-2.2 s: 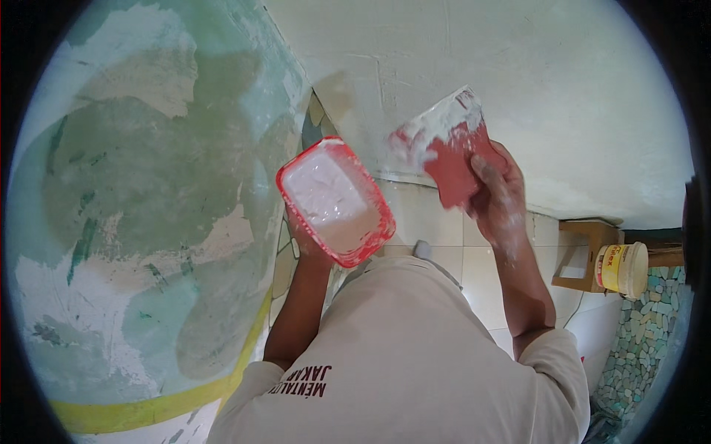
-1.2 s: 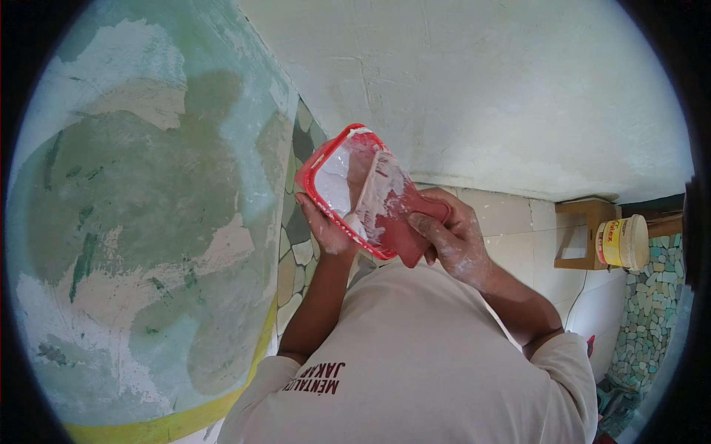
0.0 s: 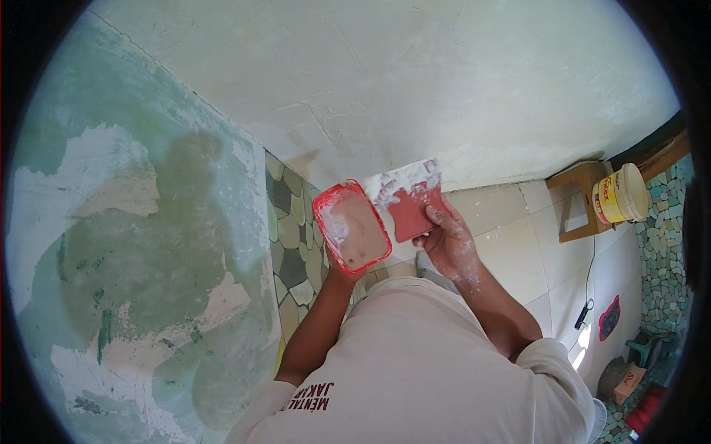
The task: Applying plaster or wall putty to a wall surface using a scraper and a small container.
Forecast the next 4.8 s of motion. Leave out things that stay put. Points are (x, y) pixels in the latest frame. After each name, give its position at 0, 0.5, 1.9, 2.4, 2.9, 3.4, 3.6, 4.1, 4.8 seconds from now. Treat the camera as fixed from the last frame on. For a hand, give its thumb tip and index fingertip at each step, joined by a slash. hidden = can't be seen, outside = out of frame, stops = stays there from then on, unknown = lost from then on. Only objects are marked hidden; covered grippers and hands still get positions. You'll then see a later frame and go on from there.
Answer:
red plastic putty container: (351, 228) (312, 271) (290, 292) (285, 296) (286, 291) (286, 287) (287, 290) (285, 293) (278, 299)
red plastic scraper: (409, 200) (405, 168) (362, 156) (338, 130) (391, 135) (381, 146) (349, 130) (353, 154) (325, 149)
left hand: (346, 233)/(356, 214) (288, 266)/(317, 244) (268, 290)/(290, 260) (263, 296)/(285, 264) (263, 286)/(285, 256) (265, 285)/(287, 254) (265, 287)/(289, 255) (261, 293)/(286, 260) (255, 299)/(278, 266)
right hand: (432, 207)/(424, 197) (409, 168)/(408, 164) (356, 160)/(354, 158) (334, 142)/(335, 137) (385, 141)/(386, 137) (373, 152)/(375, 147) (343, 136)/(345, 132) (346, 161)/(350, 154) (318, 159)/(319, 152)

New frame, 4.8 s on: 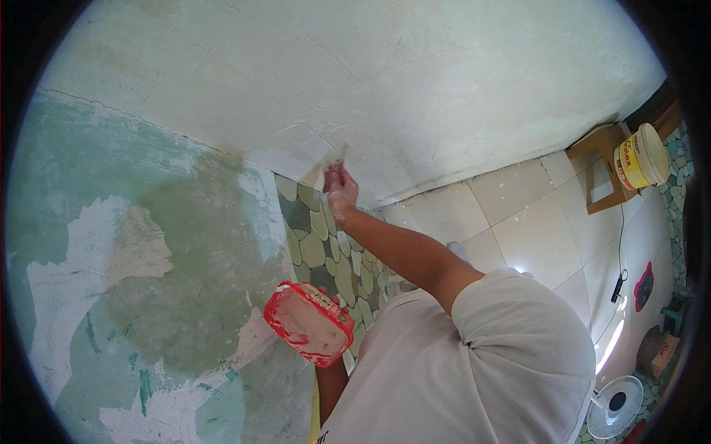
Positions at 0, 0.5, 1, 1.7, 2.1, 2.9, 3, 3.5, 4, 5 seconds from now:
red plastic putty container: (309, 323) (309, 321) (310, 313) (319, 324) (333, 310) (343, 299) (342, 296) (358, 261) (373, 252) (373, 246)
red plastic scraper: (337, 160) (312, 139) (410, 164) (349, 151) (405, 158) (323, 157) (349, 161) (425, 157) (420, 225) (424, 227)
left hand: (286, 326)/(306, 291) (286, 321)/(305, 287) (284, 320)/(303, 286) (296, 322)/(316, 287) (307, 309)/(330, 272) (315, 300)/(342, 261) (315, 300)/(340, 262) (330, 279)/(341, 248) (328, 281)/(343, 233) (333, 277)/(345, 230)
right hand: (331, 171)/(331, 163) (309, 142)/(303, 144) (393, 169)/(390, 169) (350, 157)/(351, 152) (399, 158)/(395, 158) (331, 167)/(325, 154) (357, 171)/(351, 160) (441, 174)/(434, 152) (445, 228)/(423, 211) (446, 237)/(430, 226)

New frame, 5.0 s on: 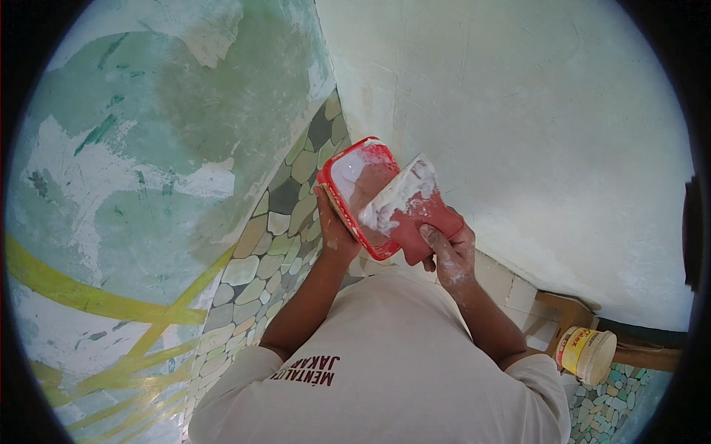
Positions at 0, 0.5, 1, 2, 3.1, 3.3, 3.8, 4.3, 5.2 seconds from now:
red plastic putty container: (361, 194) (372, 198) (382, 207) (378, 194) (291, 194) (295, 190) (297, 190) (299, 190) (290, 188)
red plastic scraper: (412, 211) (441, 199) (416, 207) (435, 208) (417, 133) (418, 164) (434, 134) (431, 152) (438, 145)
left hand: (313, 188)/(352, 166) (324, 188)/(360, 170) (328, 190)/(364, 172) (362, 189)/(393, 181) (275, 176)/(316, 177) (280, 174)/(320, 175) unknown
right hand: (421, 231)/(416, 216) (455, 218)/(450, 206) (430, 236)/(425, 214) (453, 224)/(452, 209) (407, 142)/(421, 138) (407, 170)/(418, 164) (418, 135)/(427, 133) (420, 152)/(430, 151) (426, 138)/(432, 136)

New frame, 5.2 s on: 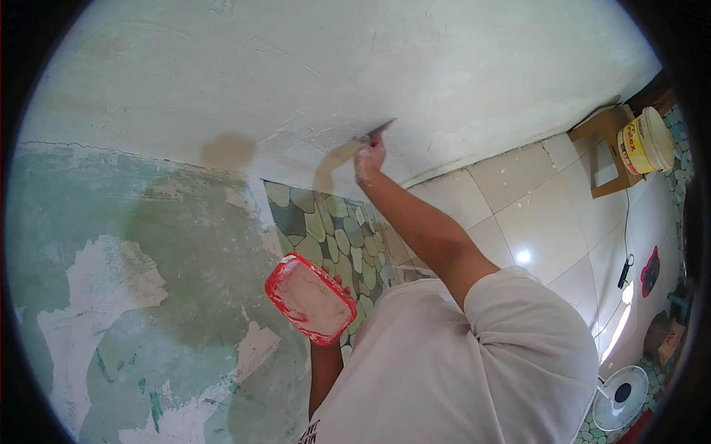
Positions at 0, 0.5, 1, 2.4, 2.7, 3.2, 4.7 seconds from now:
red plastic putty container: (310, 299) (307, 304) (308, 305) (307, 328) (304, 332) (306, 333) (373, 255)
red plastic scraper: (378, 131) (352, 160) (320, 126) (383, 153) (320, 130) (366, 152) (402, 271)
left hand: (291, 297)/(319, 270) (288, 300)/(315, 272) (289, 305)/(311, 276) (288, 328)/(306, 300) (285, 335)/(300, 305) (286, 338)/(301, 308) (334, 269)/(353, 232)
right hand: (363, 137)/(366, 130) (349, 163)/(351, 156) (309, 135)/(316, 123) (369, 155)/(370, 149) (304, 141)/(310, 131) (352, 155)/(352, 149) (428, 281)/(415, 269)

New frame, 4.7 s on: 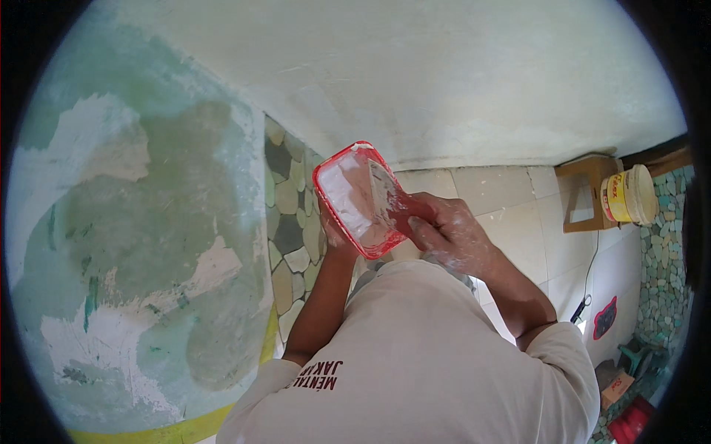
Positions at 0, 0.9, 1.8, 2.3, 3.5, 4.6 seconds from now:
red plastic putty container: (358, 200) (463, 149) (426, 151) (399, 153) (308, 163) (291, 186)
red plastic scraper: (393, 203) (521, 166) (472, 143) (436, 141) (387, 81) (354, 110)
left hand: (318, 203)/(344, 175) (447, 139)/(468, 130) (419, 130)/(454, 144) (387, 136)/(418, 143) (292, 159)/(320, 142) (269, 182)/(300, 159)
right hand: (417, 218)/(406, 205) (535, 185)/(526, 176) (490, 158)/(482, 151) (450, 155)/(445, 151) (387, 81)/(383, 82) (349, 116)/(350, 111)

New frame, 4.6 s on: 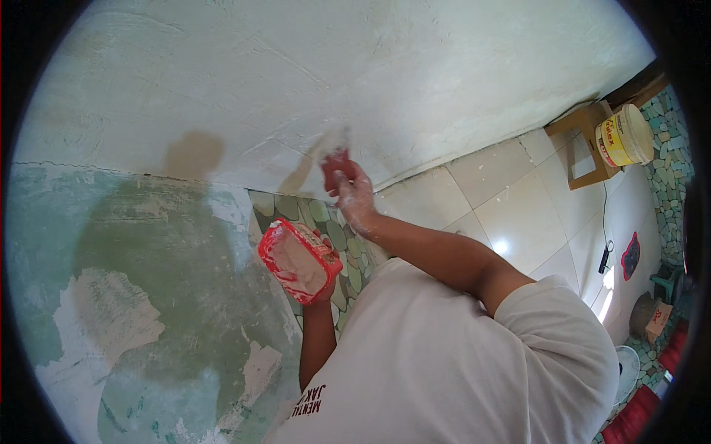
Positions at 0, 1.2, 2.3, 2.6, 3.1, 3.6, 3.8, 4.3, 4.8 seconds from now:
red plastic putty container: (299, 261) hidden (298, 268) (296, 266) (296, 279) (296, 278) (299, 275) (297, 282) (294, 279)
red plastic scraper: (337, 162) (299, 148) (303, 162) (366, 143) (277, 161) (356, 159) (342, 151) (340, 177) (273, 179)
right hand: (334, 170)/(333, 163) (297, 159)/(295, 157) (309, 177)/(308, 164) (359, 154)/(360, 144) (283, 185)/(285, 166) (353, 172)/(350, 168) (330, 169)/(327, 169) (334, 186)/(331, 182) (279, 186)/(276, 184)

